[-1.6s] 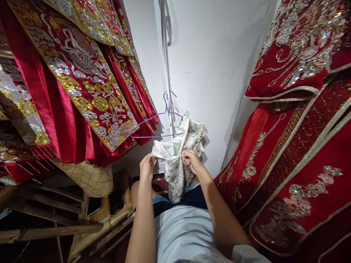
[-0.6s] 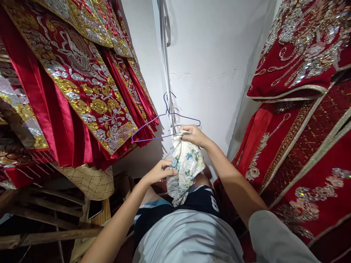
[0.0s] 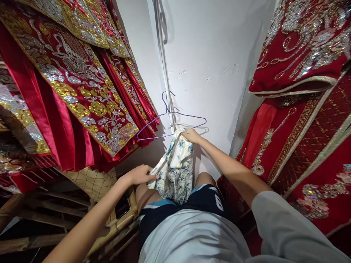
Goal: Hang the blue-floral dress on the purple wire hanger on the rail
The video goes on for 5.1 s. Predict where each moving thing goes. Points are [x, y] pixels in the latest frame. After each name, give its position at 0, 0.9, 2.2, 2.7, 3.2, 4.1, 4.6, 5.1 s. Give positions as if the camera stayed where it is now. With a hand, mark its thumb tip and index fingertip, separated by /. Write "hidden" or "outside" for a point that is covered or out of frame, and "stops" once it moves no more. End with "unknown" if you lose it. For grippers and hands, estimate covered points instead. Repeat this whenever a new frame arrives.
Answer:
white blue-floral dress: [177, 168] [174, 161] [177, 148] [148, 187] [174, 156] [173, 156] [165, 154] [173, 149]
purple wire hanger: [169, 121] [173, 119] [170, 107] [136, 144] [177, 110] [170, 118] stops
left hand: [159, 176]/[150, 180] [155, 127]/[159, 121] [141, 125]/[143, 125] [159, 129]/[161, 135] [155, 135]/[161, 134] [171, 171]/[158, 167] [165, 170]/[153, 166] [179, 168]/[180, 171]
right hand: [181, 134]/[182, 135] [192, 132]/[193, 121] [211, 102]/[202, 107] [176, 136]/[171, 131] [210, 126]/[208, 133] [210, 141]/[209, 143] [178, 161]/[179, 168] [175, 121]/[174, 124]

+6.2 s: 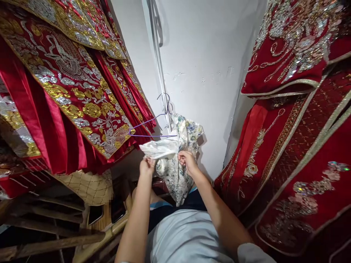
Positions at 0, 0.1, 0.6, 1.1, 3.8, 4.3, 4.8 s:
white blue-floral dress: [178, 155] [180, 156] [186, 178] [173, 169] hidden [160, 158] [161, 155]
right hand: [179, 154]/[181, 160] [185, 155]/[188, 162] [175, 163]/[173, 158] [181, 130]/[178, 129] [189, 179]/[177, 163] [187, 162]/[184, 166] [170, 167]/[173, 176]

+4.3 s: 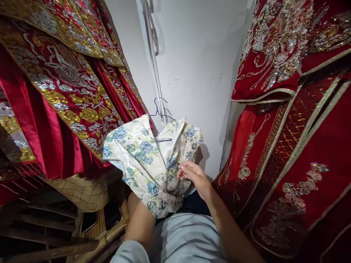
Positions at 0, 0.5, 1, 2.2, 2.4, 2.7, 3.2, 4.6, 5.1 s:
white blue-floral dress: [156, 161] [158, 158] [163, 155] [161, 154] [161, 156] [160, 155] [160, 154] [181, 178] [182, 174]
right hand: [182, 165]/[180, 169] [166, 170]/[169, 179] [170, 164]/[169, 169] [169, 170]/[175, 173] [171, 162]/[177, 164] [166, 130]/[170, 133] [164, 118]/[168, 123] [181, 152]/[171, 165] [181, 151]/[182, 148]

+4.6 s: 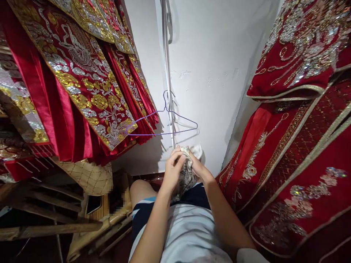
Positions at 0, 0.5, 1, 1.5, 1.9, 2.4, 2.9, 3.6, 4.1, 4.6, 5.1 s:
white blue-floral dress: [185, 172] [187, 169] [170, 161] [173, 160] [174, 154] [176, 150] [175, 155] [138, 184] [172, 152] [175, 155] [165, 151]
purple wire hanger: [163, 120] [163, 120] [163, 120] [175, 117] [171, 115] [172, 112] [169, 113] [134, 132] [155, 122] [174, 112] [174, 112]
left hand: [183, 154]/[186, 157] [171, 171]/[164, 178] [147, 152]/[140, 156] [148, 119]/[145, 122] [151, 121]/[145, 128] [147, 118]/[146, 122] [149, 120]/[147, 119] [137, 110]/[149, 119] unknown
right hand: [187, 146]/[176, 159] [187, 145]/[188, 143] [181, 130]/[182, 134] [184, 141]/[183, 126] [196, 127]/[196, 124] [199, 121]/[200, 125] unknown

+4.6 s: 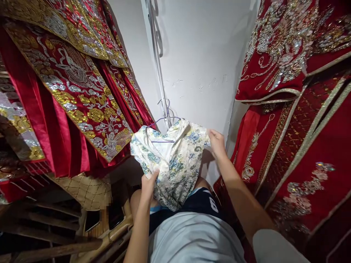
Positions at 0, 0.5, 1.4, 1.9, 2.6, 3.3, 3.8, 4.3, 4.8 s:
white blue-floral dress: [173, 161] [164, 158] [165, 154] [169, 160] [164, 155] [185, 167] [186, 175] [183, 167] [161, 173]
left hand: [159, 169]/[155, 165] [165, 171]/[159, 169] [172, 174]/[175, 176] [165, 139]/[165, 133] [126, 124]/[131, 126] [172, 153]/[174, 155] [174, 167]/[176, 173] [172, 169]/[167, 175] [135, 157]/[134, 159]
right hand: [208, 130]/[205, 133] [169, 164]/[173, 171] [171, 141]/[176, 145] [167, 127]/[170, 132] [171, 145]/[174, 148] [187, 153]/[189, 159] [177, 150]/[177, 149] [176, 139]/[178, 139] [171, 139]/[174, 142]

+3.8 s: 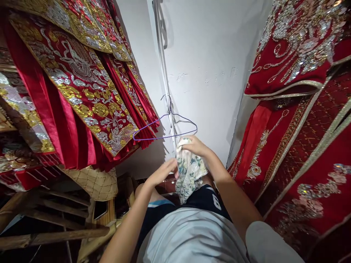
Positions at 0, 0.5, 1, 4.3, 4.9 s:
white blue-floral dress: [189, 172] [187, 164] [164, 169] [165, 155] [168, 151]
left hand: [178, 164]/[180, 169] [176, 165]/[170, 171] [140, 152]/[138, 154] unknown
right hand: [181, 146]/[181, 146] [181, 136]/[182, 135] [175, 135]/[178, 138] [175, 163]/[182, 167] [176, 164]/[175, 171]

